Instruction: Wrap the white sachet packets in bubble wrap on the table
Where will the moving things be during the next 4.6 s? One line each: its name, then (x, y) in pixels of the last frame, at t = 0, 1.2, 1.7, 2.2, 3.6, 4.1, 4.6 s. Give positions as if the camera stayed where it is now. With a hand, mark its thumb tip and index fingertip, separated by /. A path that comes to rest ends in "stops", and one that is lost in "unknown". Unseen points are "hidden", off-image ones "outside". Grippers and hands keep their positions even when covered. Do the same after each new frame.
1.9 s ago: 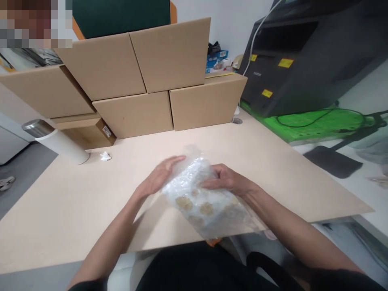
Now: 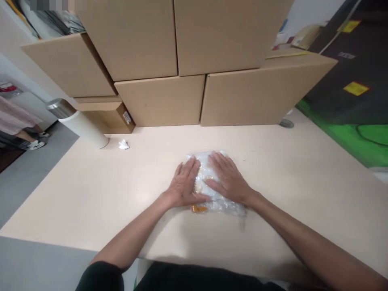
clear bubble wrap sheet: (212, 184) (216, 181) (213, 181) (211, 179) (174, 171) (184, 176) (181, 177)
white sachet packets with yellow circles: (208, 176) (210, 173) (210, 176) (208, 174) (174, 186) (181, 185) (180, 188)
left hand: (210, 201)/(200, 162) (215, 212)/(211, 174) (204, 203)/(197, 167) (199, 203)/(194, 166) (156, 200)/(134, 186) (164, 213)/(170, 205) (165, 213)/(169, 208)
right hand: (206, 180)/(207, 157) (237, 164)/(234, 157) (226, 193)/(220, 169) (227, 198)/(222, 168) (235, 187)/(237, 163) (193, 214)/(174, 206) (196, 218)/(184, 218)

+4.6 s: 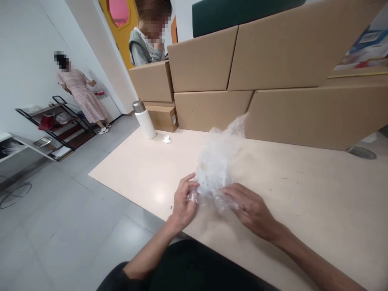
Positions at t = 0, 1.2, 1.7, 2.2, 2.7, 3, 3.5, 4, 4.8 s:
clear bubble wrap sheet: (217, 166) (227, 180) (227, 181) (225, 180) (217, 173) (227, 174) (230, 176) (249, 172) (252, 169)
white sachet packets with yellow circles: (213, 175) (211, 182) (181, 176) (177, 175) (175, 173) (204, 170) (204, 178) (237, 174) (247, 174)
left hand: (196, 191)/(201, 187) (187, 185)/(185, 191) (166, 176)/(163, 184) (162, 177)/(159, 181) (166, 173)/(162, 177) (203, 176)/(207, 180) (198, 178)/(192, 168) (237, 180)/(236, 162) (260, 202)/(268, 189)
right hand: (224, 199)/(214, 196) (310, 230)/(306, 224) (307, 228)/(304, 222) (314, 228)/(299, 207) (179, 176)/(176, 179) (206, 174)/(200, 177) (208, 176)/(209, 184) (244, 175)/(234, 170) (248, 163)/(253, 165)

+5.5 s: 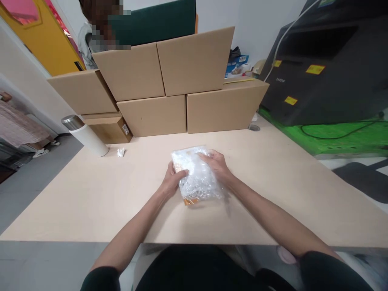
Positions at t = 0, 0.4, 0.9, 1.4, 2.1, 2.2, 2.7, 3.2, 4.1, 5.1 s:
clear bubble wrap sheet: (197, 175) (196, 174) (197, 173) (196, 173) (193, 170) (190, 177) (185, 171) (190, 181) (186, 172) (187, 173)
white sachet packets with yellow circles: (194, 168) (193, 169) (194, 168) (193, 168) (192, 166) (188, 174) (187, 180) (188, 185) (165, 182) (167, 185)
left hand: (189, 170)/(179, 158) (187, 172)/(179, 157) (188, 190)/(181, 159) (189, 187)/(176, 158) (181, 171)/(174, 162) (172, 162)/(179, 164) (168, 158)/(165, 149) (211, 215)/(212, 188) (161, 194)/(164, 196) (153, 199)/(155, 199)
right hand: (198, 153)/(201, 154) (197, 177)/(198, 157) (203, 186)/(201, 158) (202, 185)/(204, 156) (198, 159)/(201, 155) (195, 164)/(195, 162) (198, 163)/(190, 166) (189, 179)/(189, 174) (202, 166)/(203, 160) (204, 166)/(205, 158)

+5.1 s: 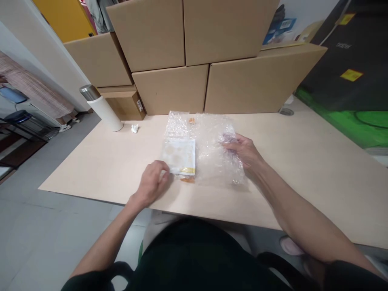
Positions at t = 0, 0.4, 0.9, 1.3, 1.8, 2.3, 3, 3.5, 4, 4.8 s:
clear bubble wrap sheet: (201, 150) (193, 153) (199, 157) (199, 155) (199, 155) (195, 154) (205, 151) (212, 147) (227, 147) (220, 162)
white sachet packets with yellow circles: (179, 157) (179, 157) (187, 160) (156, 155) (153, 156) (149, 152) (186, 155) (198, 145) (225, 149) (226, 170)
left hand: (164, 171)/(166, 171) (131, 176)/(126, 173) (171, 163)/(167, 170) (142, 159)/(140, 164) (140, 159)/(139, 163) (145, 149)/(144, 150) (192, 163)/(192, 157) (183, 144)/(179, 137) (237, 169)/(237, 156) (223, 152)/(224, 136)
right hand: (221, 145)/(223, 137) (228, 152)/(232, 149) (231, 155)/(233, 151) (231, 154)/(235, 151) (174, 160)/(167, 152) (158, 166)/(156, 160) (194, 156)/(190, 155) (196, 149)/(193, 150) (245, 149)/(241, 144) (220, 145)/(217, 138)

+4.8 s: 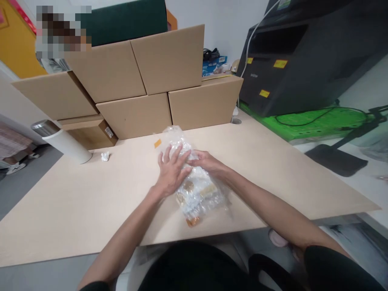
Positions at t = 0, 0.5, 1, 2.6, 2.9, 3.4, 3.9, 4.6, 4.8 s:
clear bubble wrap sheet: (190, 178) (189, 183) (185, 174) (187, 173) (187, 173) (187, 173) stops
white sachet packets with yellow circles: (194, 186) (186, 175) (183, 168) (186, 170) (186, 170) (185, 172) (184, 173) (184, 169) (184, 169)
left hand: (191, 168)/(190, 153) (158, 162)/(177, 161) (173, 164)/(162, 153) (175, 187)/(167, 156) (175, 187)/(168, 156) (173, 189)/(165, 156) (172, 188)/(167, 156) (173, 188)/(166, 156) (172, 182)/(162, 157)
right hand: (187, 162)/(185, 156) (188, 152)/(192, 155) (186, 162)/(184, 152) unknown

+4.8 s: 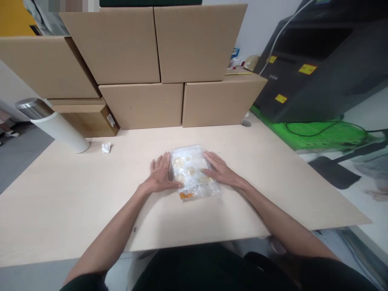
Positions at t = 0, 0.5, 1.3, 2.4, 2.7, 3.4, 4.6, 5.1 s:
clear bubble wrap sheet: (194, 173) (191, 168) (190, 173) (193, 170) (183, 172) hidden (187, 169) (181, 172)
white sachet packets with yellow circles: (191, 167) (188, 162) (182, 164) (169, 177) (170, 178) (172, 178) (140, 184) (150, 188)
left hand: (182, 182)/(170, 153) (172, 160)/(168, 166) (210, 202)/(207, 165) (157, 190)/(162, 184) (118, 197)/(91, 189) (155, 181)/(154, 189) (125, 187)/(119, 186) (138, 172)/(137, 181)
right hand: (203, 170)/(201, 153) (204, 161)/(206, 155) (189, 168)/(186, 162) (212, 161)/(210, 153) (214, 162)/(214, 153) unknown

